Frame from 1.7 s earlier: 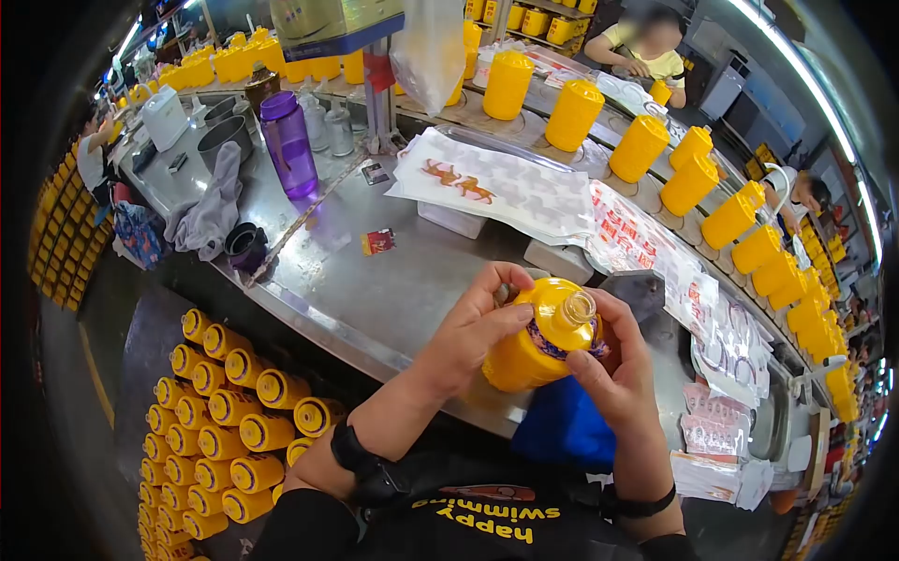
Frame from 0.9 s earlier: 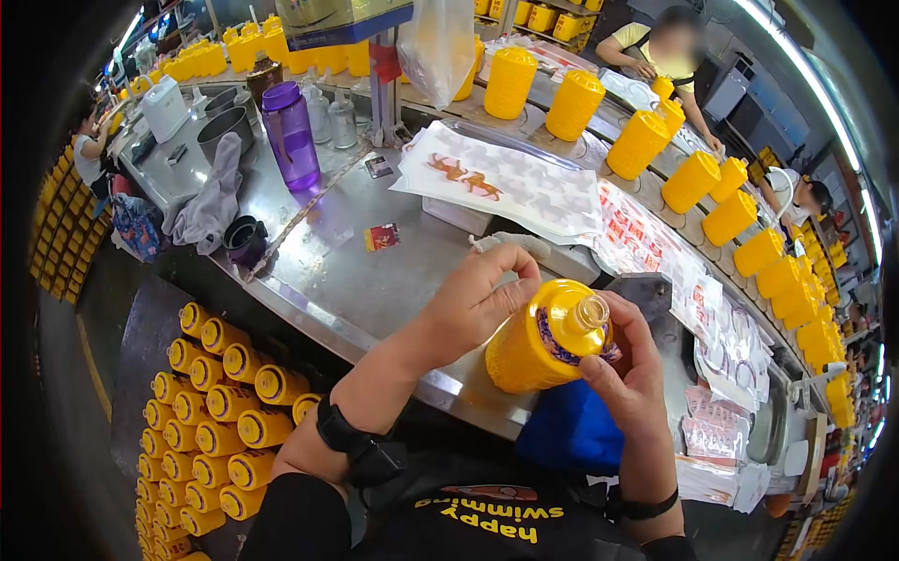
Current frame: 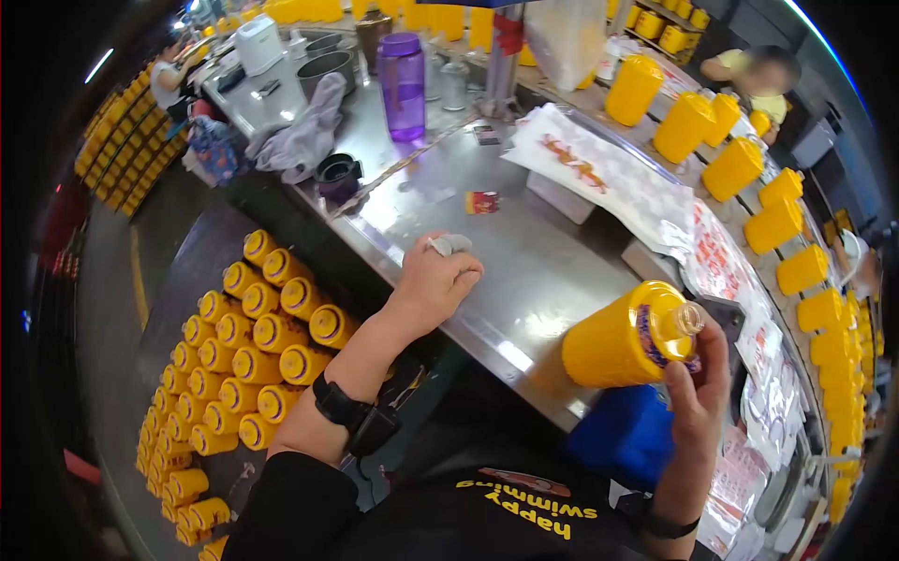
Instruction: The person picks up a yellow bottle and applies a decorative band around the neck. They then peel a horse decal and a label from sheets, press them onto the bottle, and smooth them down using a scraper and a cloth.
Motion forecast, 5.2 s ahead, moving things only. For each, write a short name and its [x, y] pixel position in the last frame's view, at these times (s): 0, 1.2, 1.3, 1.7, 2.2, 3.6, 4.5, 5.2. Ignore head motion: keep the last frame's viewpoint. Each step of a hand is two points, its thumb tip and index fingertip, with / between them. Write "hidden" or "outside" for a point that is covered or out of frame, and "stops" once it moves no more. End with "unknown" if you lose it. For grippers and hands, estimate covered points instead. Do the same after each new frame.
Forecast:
yellow embossed bottle: [627, 338] [626, 336] [627, 336] [625, 335] [627, 337] [693, 431] [624, 343] [640, 378]
purple decorative band: [648, 341] [652, 335] [653, 335] [652, 335] [651, 336] [717, 420] [627, 315] [644, 399]
small grey cloth: [449, 245] [377, 260] [375, 262] [363, 255] [402, 279] hidden hidden hidden
left hand: [473, 279]/[478, 269] [395, 286]/[409, 279] [395, 288]/[409, 275] [380, 277]/[399, 264] [417, 298]/[408, 270] [658, 541]/[718, 416] [608, 299]/[613, 242] [661, 402]/[672, 339]
right hand: [669, 366]/[687, 311] [670, 363]/[688, 308] [670, 361]/[688, 307] [669, 363]/[685, 309] [670, 365]/[688, 312] outside outside [667, 434]/[714, 361]

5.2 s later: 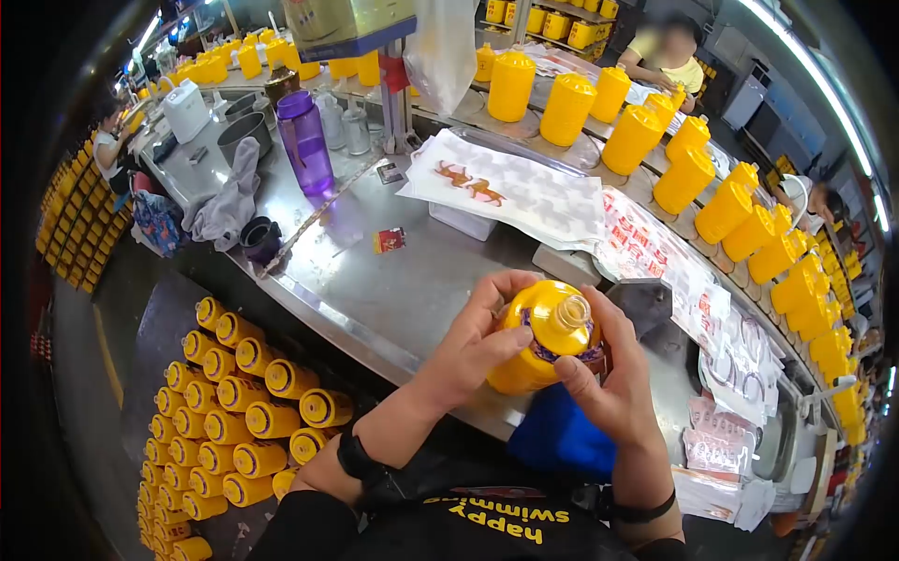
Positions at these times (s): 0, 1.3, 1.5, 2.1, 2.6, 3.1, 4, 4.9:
yellow embossed bottle: [539, 338] [530, 315] [531, 316] [528, 309] [529, 305] [525, 299] [506, 301] [506, 296]
purple decorative band: [544, 352] [533, 325] [534, 326] [530, 322] [527, 311] [524, 309] [515, 315] [513, 306]
small grey cloth: hidden hidden hidden hidden [455, 261] [463, 251] [477, 236] [479, 228]
left hand: [528, 331]/[534, 281] [503, 284]/[514, 251] [504, 279]/[515, 251] [504, 289]/[510, 247] [491, 293]/[490, 260] [498, 297]/[488, 259] [492, 288]/[479, 246] [493, 284]/[481, 240]
right hand: [555, 364]/[591, 293] [540, 326]/[563, 266] [540, 325]/[565, 267] [539, 318]/[558, 261] [535, 309]/[555, 256] [528, 310]/[557, 255] [536, 289]/[542, 266] [521, 296]/[535, 251]

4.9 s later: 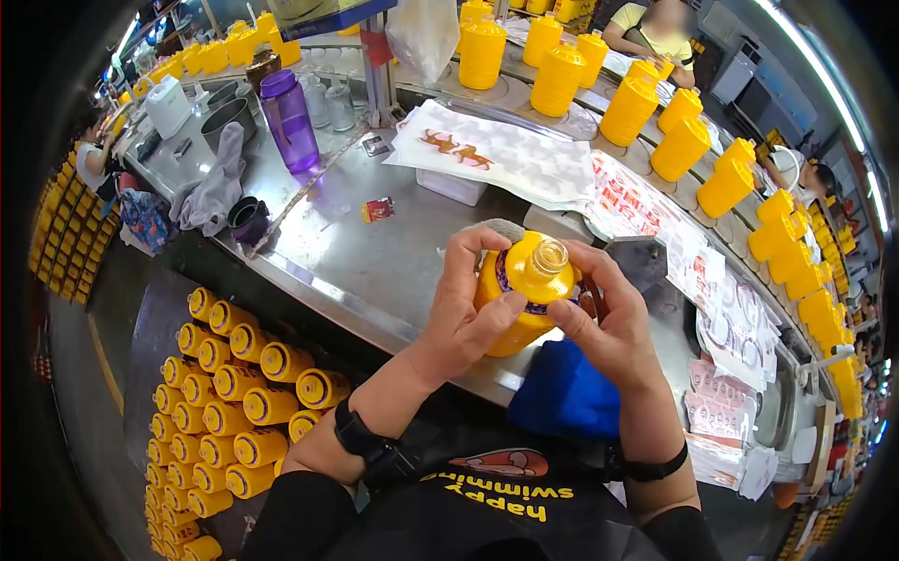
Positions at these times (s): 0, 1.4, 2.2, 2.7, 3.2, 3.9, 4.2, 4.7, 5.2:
purple decorative band: [532, 307] [534, 313] [535, 313] [535, 316] [528, 315] [534, 324] [535, 325] [532, 306] [547, 311]
small grey cloth: [499, 229] [487, 241] [489, 238] [491, 241] [472, 334] [481, 254] [484, 255] [503, 228] [512, 231]
brown scraper: [589, 300] hidden hidden hidden hidden hidden hidden [602, 322] [604, 314]
left hand: [517, 297]/[501, 241] [512, 306]/[488, 254] [516, 312]/[490, 249] [515, 313]/[490, 252] [514, 367]/[501, 344] [511, 318]/[483, 267] [515, 322]/[485, 266] [494, 276]/[488, 231] [535, 310]/[516, 237]
right hand: [548, 310]/[562, 251] [559, 312]/[561, 251] [560, 308]/[571, 272] [553, 316]/[556, 260] [557, 312]/[559, 258] [570, 312]/[577, 285] [565, 313]/[565, 268] [552, 336]/[587, 262] [553, 334]/[587, 261]

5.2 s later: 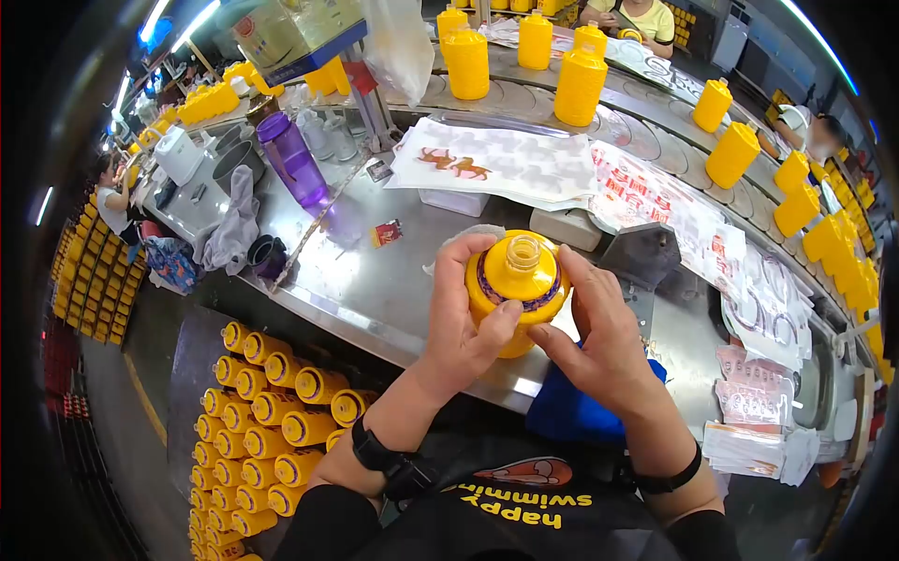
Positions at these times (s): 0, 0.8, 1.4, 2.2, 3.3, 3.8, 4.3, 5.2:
small grey cloth: [480, 233] [485, 231] [488, 231] [485, 230] [465, 314] [467, 250] [463, 278] [467, 242]
left hand: [513, 306]/[487, 238] [516, 306]/[493, 238] [519, 307]/[493, 238] [520, 305]/[489, 239] [504, 350]/[487, 317] [510, 297]/[469, 248] [521, 321]/[486, 283] [516, 302]/[491, 255]
right hand: [539, 329]/[563, 252] [546, 298]/[562, 259] [549, 299]/[566, 259] [551, 294]/[564, 260] [540, 321]/[559, 251] [531, 328]/[566, 242] stops

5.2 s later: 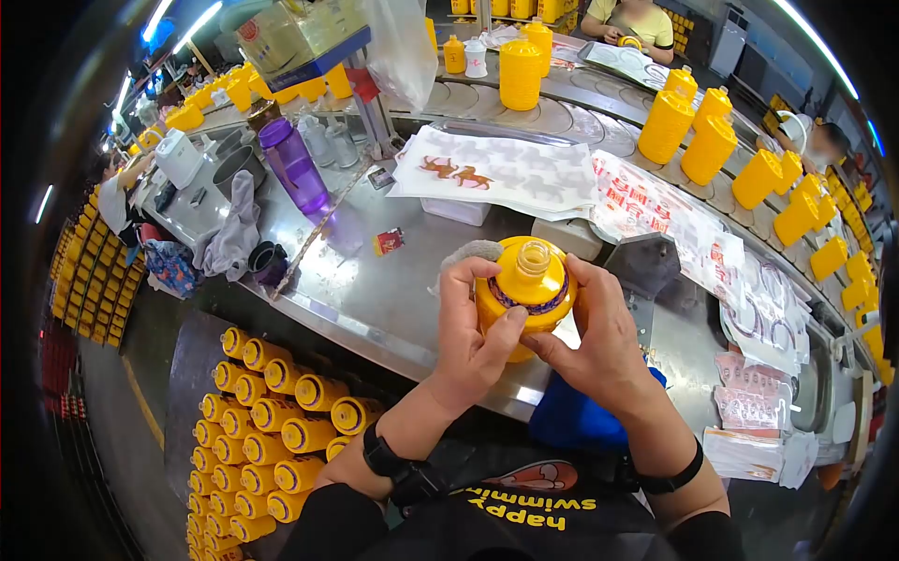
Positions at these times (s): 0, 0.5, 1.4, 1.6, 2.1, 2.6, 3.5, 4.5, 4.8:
yellow embossed bottle: [524, 295] [523, 293] [523, 295] [525, 297] [523, 293] [525, 288] [521, 291] [520, 286] [519, 257]
purple decorative band: [532, 309] [527, 307] [531, 308] [530, 310] [526, 311] [526, 307] [526, 306] [520, 305] [559, 290]
small grey cloth: [472, 252] [473, 251] [472, 254] [471, 310] [475, 256] [487, 328] [480, 296] [467, 271] [557, 282]
left hand: [519, 312]/[494, 266] [509, 307]/[488, 264] [511, 311]/[484, 266] [513, 345]/[497, 315] [472, 300]/[464, 258] [503, 378]/[498, 338] [473, 312]/[474, 290] [438, 313]/[458, 258] [599, 348]/[576, 274]

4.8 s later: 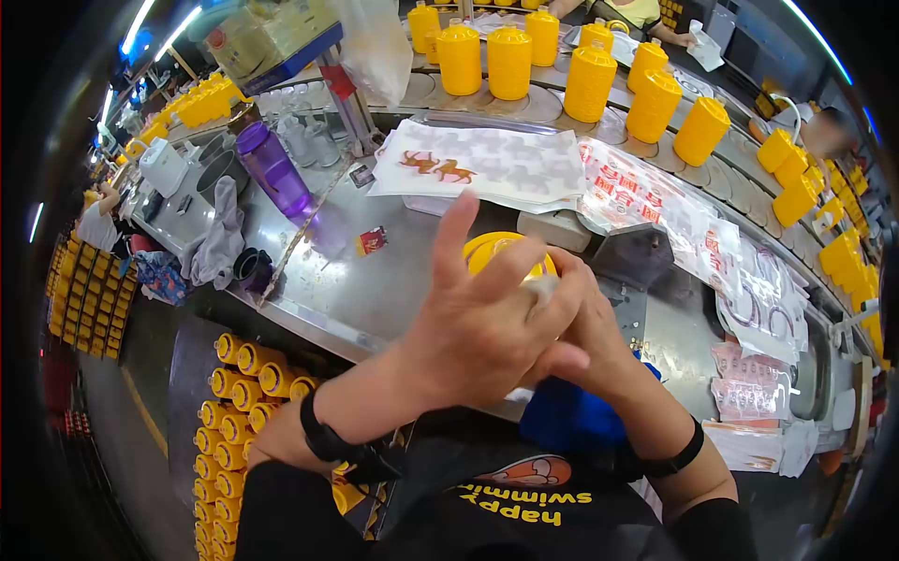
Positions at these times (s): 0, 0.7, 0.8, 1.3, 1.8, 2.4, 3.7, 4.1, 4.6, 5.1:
yellow embossed bottle: [501, 259] [624, 347] [642, 352] [651, 328] [640, 328] stops
purple decorative band: [545, 294] [637, 253] [660, 271] [669, 258] [658, 257] stops
small grey cloth: [541, 289] [586, 282] [591, 281] [613, 278] [458, 161] hidden [475, 138] [655, 246] hidden hidden
brown horse decal: [452, 171] [452, 171] [452, 171] [452, 171] [452, 171] [452, 171] [511, 165] [691, 255] [707, 245] [709, 258]
white horse decal sheet: [478, 163] [478, 163] [478, 163] [478, 163] [478, 163] [469, 171] [504, 163] [504, 163] [504, 163] [495, 151]
left hand: [587, 359]/[562, 278] [633, 271]/[638, 277] [657, 285]/[657, 294] [642, 310]/[602, 258] [485, 191]/[481, 183] [395, 140]/[379, 143] [491, 177]/[492, 170] [655, 268]/[679, 267] [381, 185]/[363, 189] [403, 164]/[399, 171]
right hand: [514, 337]/[540, 254] [656, 340]/[654, 291] [677, 345]/[666, 310] [687, 326]/[684, 293] [675, 348]/[674, 308] [675, 336]/[668, 312] [728, 310]/[717, 291] [698, 266]/[683, 268] [724, 275]/[725, 278] [722, 280]/[725, 287]

